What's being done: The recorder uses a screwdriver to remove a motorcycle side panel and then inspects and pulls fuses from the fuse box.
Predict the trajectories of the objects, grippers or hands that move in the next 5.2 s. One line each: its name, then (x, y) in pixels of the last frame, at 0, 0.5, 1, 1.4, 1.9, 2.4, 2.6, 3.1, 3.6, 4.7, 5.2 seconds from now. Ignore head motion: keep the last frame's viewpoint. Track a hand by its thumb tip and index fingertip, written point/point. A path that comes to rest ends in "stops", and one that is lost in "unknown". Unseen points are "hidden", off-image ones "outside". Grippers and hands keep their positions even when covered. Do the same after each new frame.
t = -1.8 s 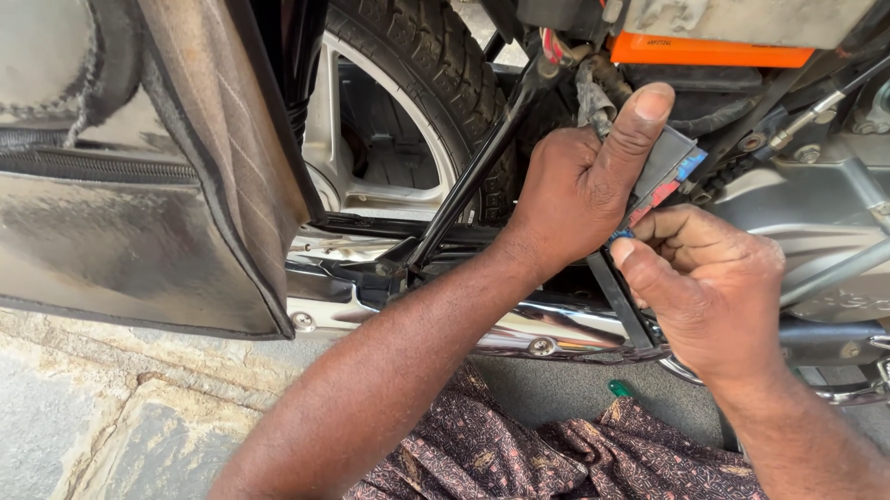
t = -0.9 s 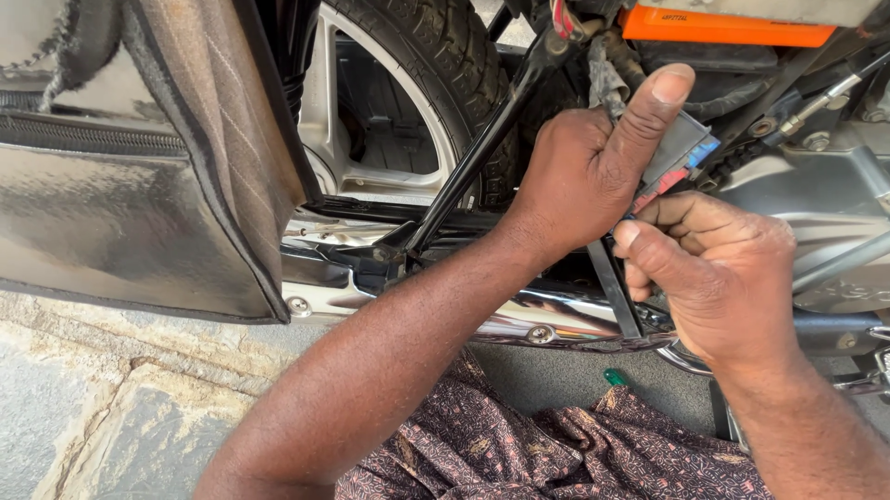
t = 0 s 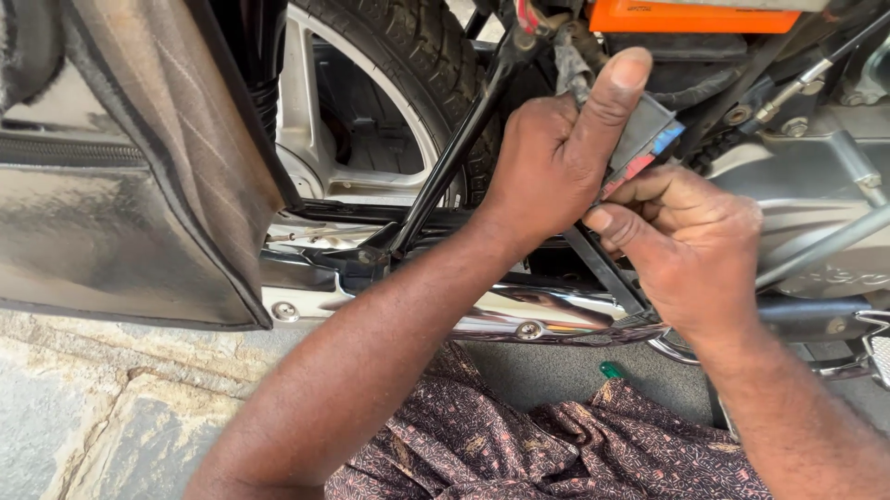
black fuse box with hinged lid: (641, 136) (633, 141) (625, 147) (614, 131) (618, 139) (616, 149) (608, 124) (608, 118) (603, 115) (633, 148) (617, 146)
red blade fuse: (612, 187) (604, 204) (595, 221) (588, 236) (670, 164) (734, 139) (729, 126) (685, 136) (679, 138) (840, 93) (814, 94)
blue blade fuse: hidden hidden hidden hidden hidden (569, 212) (580, 211) hidden hidden (606, 200) (595, 202)
left hand: (634, 73)/(606, 162) (677, 92)/(600, 166) (675, 102)/(593, 171) (658, 88)/(596, 159) (656, 73)/(604, 164) (655, 77)/(606, 165) (662, 109)/(619, 155) (662, 145)/(638, 123) (654, 142)/(632, 96) (652, 99)/(591, 168) (612, 86)/(545, 166)
right hand: (599, 207)/(610, 205) (593, 198)/(592, 197) (601, 200)/(598, 220) (600, 224)/(593, 244) (662, 181)/(637, 187) (718, 156)/(689, 166) (713, 142)/(686, 156) (667, 156)/(646, 157) (697, 141)/(691, 126) (851, 114)/(837, 116) (820, 116)/(809, 115)

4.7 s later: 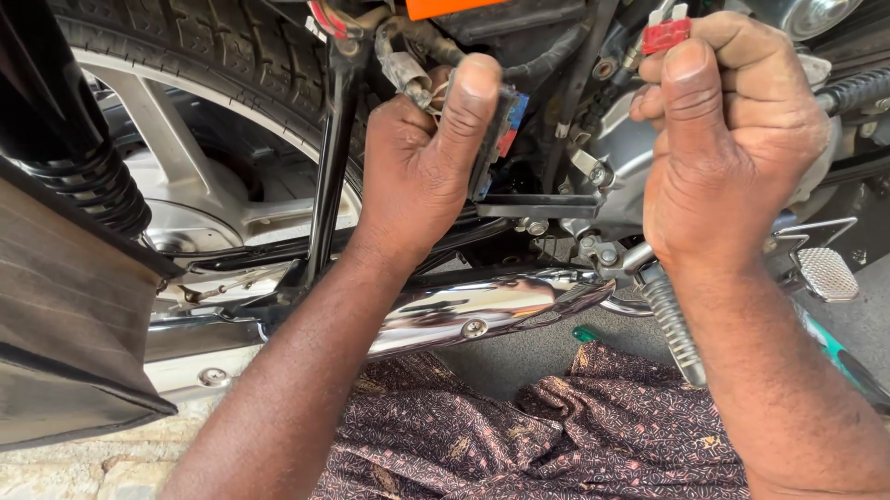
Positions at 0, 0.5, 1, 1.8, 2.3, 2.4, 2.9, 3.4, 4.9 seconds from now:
black fuse box with hinged lid: (492, 132) (484, 131) (475, 137) (456, 136) (482, 135) (485, 134) (483, 134) (485, 131) (469, 133)
red blade fuse: (666, 33) (640, 40) (616, 58) (479, 209) (473, 203) (474, 198) (476, 190) (481, 188) hidden
blue blade fuse: (481, 190) (478, 192) (469, 203) (442, 221) (455, 212) hidden hidden hidden hidden
left hand: (485, 81)/(465, 159) (453, 73)/(425, 164) (435, 68)/(417, 162) (390, 32)/(462, 152) (435, 75)/(440, 162) (440, 71)/(449, 159) (440, 61)/(469, 156) (439, 70)/(470, 157) (491, 78)/(458, 158)
right hand: (687, 52)/(682, 54) (661, 59)/(656, 58) (636, 69)/(630, 73) (503, 210)/(513, 196) (486, 204)/(497, 196) (491, 200)/(499, 192) (493, 192)/(495, 180) (488, 195)/(495, 180) (466, 181)/(476, 188)

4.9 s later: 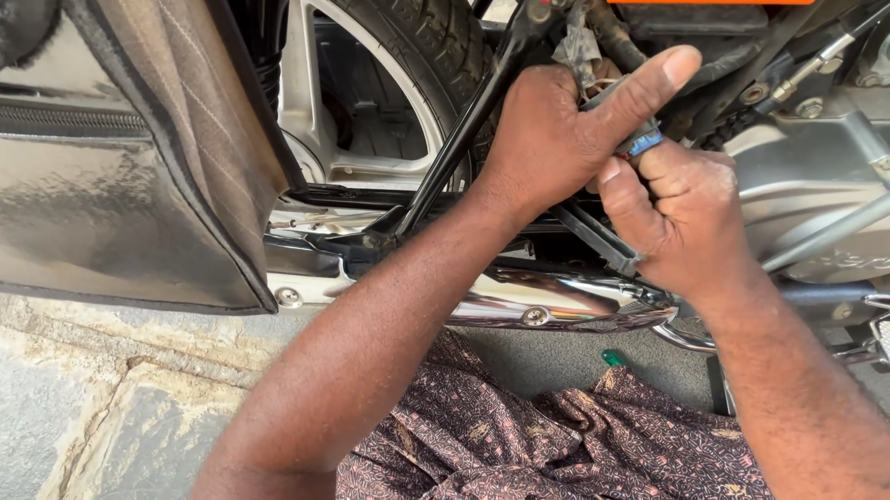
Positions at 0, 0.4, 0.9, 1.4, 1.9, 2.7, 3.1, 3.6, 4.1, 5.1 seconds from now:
black fuse box with hinged lid: (626, 122) (629, 125) (627, 125) (619, 128) (622, 109) (601, 126) (602, 130) (608, 139) (609, 138) (608, 127)
red blade fuse: hidden hidden hidden (607, 162) (593, 166) (572, 173) (572, 172) hidden hidden hidden
left hand: (684, 71)/(602, 145) (668, 72)/(606, 135) (666, 72)/(604, 135) (655, 61)/(600, 137) (660, 56)/(603, 130) (590, 28)/(545, 132) (601, 37)/(559, 133) (611, 43)/(577, 126) (612, 49)/(586, 111) (579, 26)/(579, 119)
right hand: (607, 167)/(605, 177) (611, 167)/(606, 184) (607, 165)/(602, 184) (618, 163)/(629, 176) (621, 143)/(634, 148) (590, 229)/(590, 216) (616, 197)/(627, 197) (622, 168)/(628, 160) (618, 165)/(630, 141) (624, 148)/(662, 93)

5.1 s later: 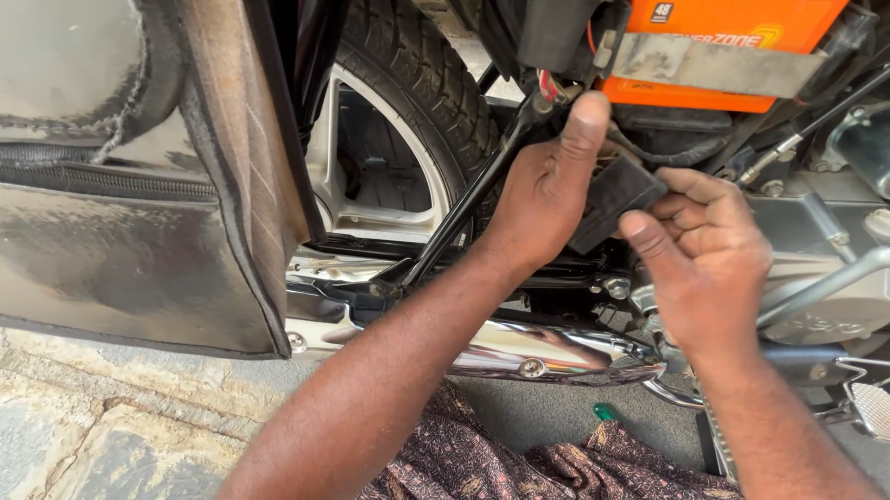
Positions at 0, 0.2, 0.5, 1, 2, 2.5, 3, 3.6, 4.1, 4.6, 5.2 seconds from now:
black fuse box with hinged lid: (616, 200) (623, 198) (641, 190) (638, 208) (688, 49) (646, 41) (642, 45) (629, 62) (633, 61) (686, 109) (672, 88)
left hand: (598, 120)/(589, 189) (579, 110)/(595, 189) (608, 115)/(605, 194) (603, 121)/(576, 206) (617, 130)/(596, 94) (612, 123)/(581, 105) (596, 118)/(571, 85) (579, 130)/(570, 100) (587, 124)/(571, 95) (613, 141)/(597, 117) (610, 132)/(598, 99)
right hand: (631, 219)/(662, 175) (642, 219)/(661, 186) (614, 236)/(634, 211) (678, 207)/(686, 221) (752, 55)/outside (696, 33)/outside (712, 68)/(698, 25) (617, 106)/(662, 16) (641, 88)/(668, 19) (697, 100)/(769, 82) (715, 83)/(737, 71)

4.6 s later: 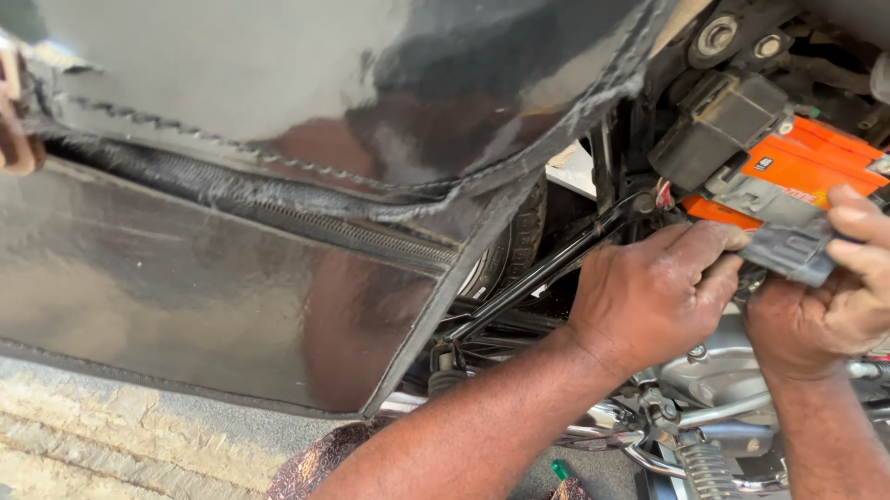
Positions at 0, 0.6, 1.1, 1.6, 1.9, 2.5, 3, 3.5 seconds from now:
black fuse box with hinged lid: (788, 254) (797, 241) (781, 188) (778, 183) (773, 191) (773, 201) (788, 201) (804, 205)
left hand: (739, 267)/(727, 244) (749, 264)/(741, 233) (731, 258)/(732, 213) (733, 254)/(734, 208) (735, 248)/(725, 219) (736, 243)/(709, 237) (739, 233)/(741, 202) (756, 243)/(766, 204)
right hand: (773, 240)/(842, 248) (818, 242)/(840, 240) (807, 189)/(828, 153) (801, 181)/(819, 160) (792, 197)/(814, 174) (775, 232)/(819, 188) (755, 251)/(831, 176) (765, 253)/(839, 178)

